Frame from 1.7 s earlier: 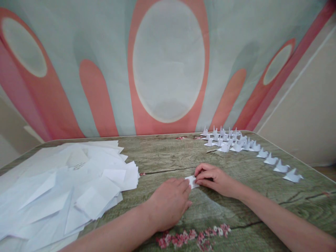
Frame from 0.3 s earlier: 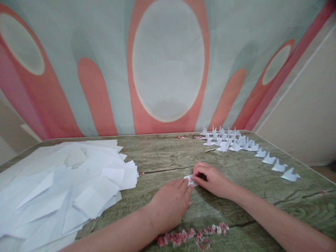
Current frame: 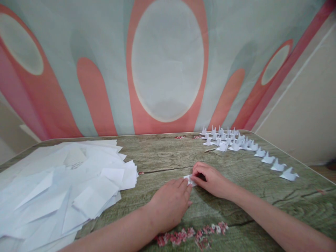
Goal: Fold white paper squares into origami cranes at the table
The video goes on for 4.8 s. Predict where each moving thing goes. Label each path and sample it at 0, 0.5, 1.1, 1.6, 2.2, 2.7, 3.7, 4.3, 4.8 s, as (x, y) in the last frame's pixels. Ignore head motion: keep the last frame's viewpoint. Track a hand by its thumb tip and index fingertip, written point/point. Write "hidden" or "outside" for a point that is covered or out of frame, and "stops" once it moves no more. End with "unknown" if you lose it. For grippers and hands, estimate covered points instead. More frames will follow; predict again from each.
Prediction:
right hand: (193, 178)/(196, 181) (193, 178)/(195, 180) (194, 179)/(194, 177) (193, 178)/(194, 178) (193, 178)/(194, 178) (194, 176)/(195, 176) (195, 175)/(195, 175) (201, 188)/(195, 187) (197, 186)/(189, 187)

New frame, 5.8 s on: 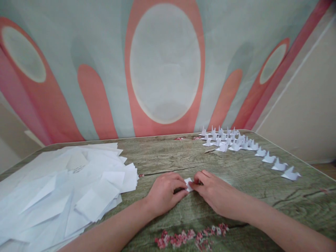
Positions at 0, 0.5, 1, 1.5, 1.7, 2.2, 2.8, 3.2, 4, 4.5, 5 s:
left hand: (188, 193)/(190, 192) (188, 191)/(190, 192) (188, 192)/(188, 192) (187, 188)/(188, 190) (186, 187)/(188, 188) (186, 184)/(188, 186) (186, 185)/(188, 187) (185, 186)/(188, 187) (186, 187)/(189, 189) (186, 185)/(188, 187) (186, 184)/(188, 187)
right hand: (201, 192)/(191, 190) (196, 187)/(195, 194) (195, 185)/(191, 189) (196, 186)/(191, 189) (197, 186)/(193, 191) (201, 190)/(191, 189) (198, 186)/(194, 187) (197, 189)/(196, 192) (199, 183)/(196, 185) (196, 185)/(195, 187) (196, 184)/(195, 186)

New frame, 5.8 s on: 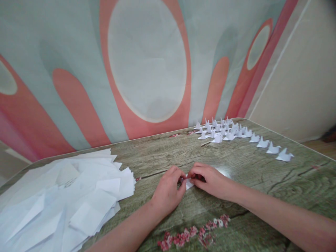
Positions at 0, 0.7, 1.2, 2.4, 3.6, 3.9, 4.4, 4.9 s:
left hand: (184, 182)/(187, 182) (183, 182)/(187, 184) (183, 182)/(186, 183) (177, 195)/(185, 187) (192, 203)/(188, 183) (190, 200)/(188, 184) (188, 196)/(188, 184) (184, 189)/(181, 181)
right hand: (193, 180)/(191, 181) (197, 188)/(191, 187) (198, 191)/(193, 188) (199, 191)/(190, 188) (198, 193)/(190, 188) (201, 195)/(192, 190) (197, 180)/(191, 182) (191, 184)/(191, 185)

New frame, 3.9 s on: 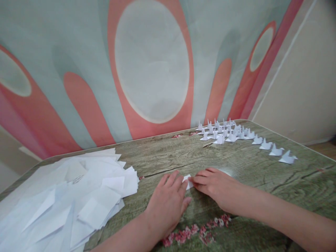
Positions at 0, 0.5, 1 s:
left hand: (191, 199)/(190, 183) (189, 195)/(190, 183) (186, 188)/(183, 180)
right hand: (203, 194)/(194, 190) (199, 180)/(193, 181) (193, 183)/(193, 184)

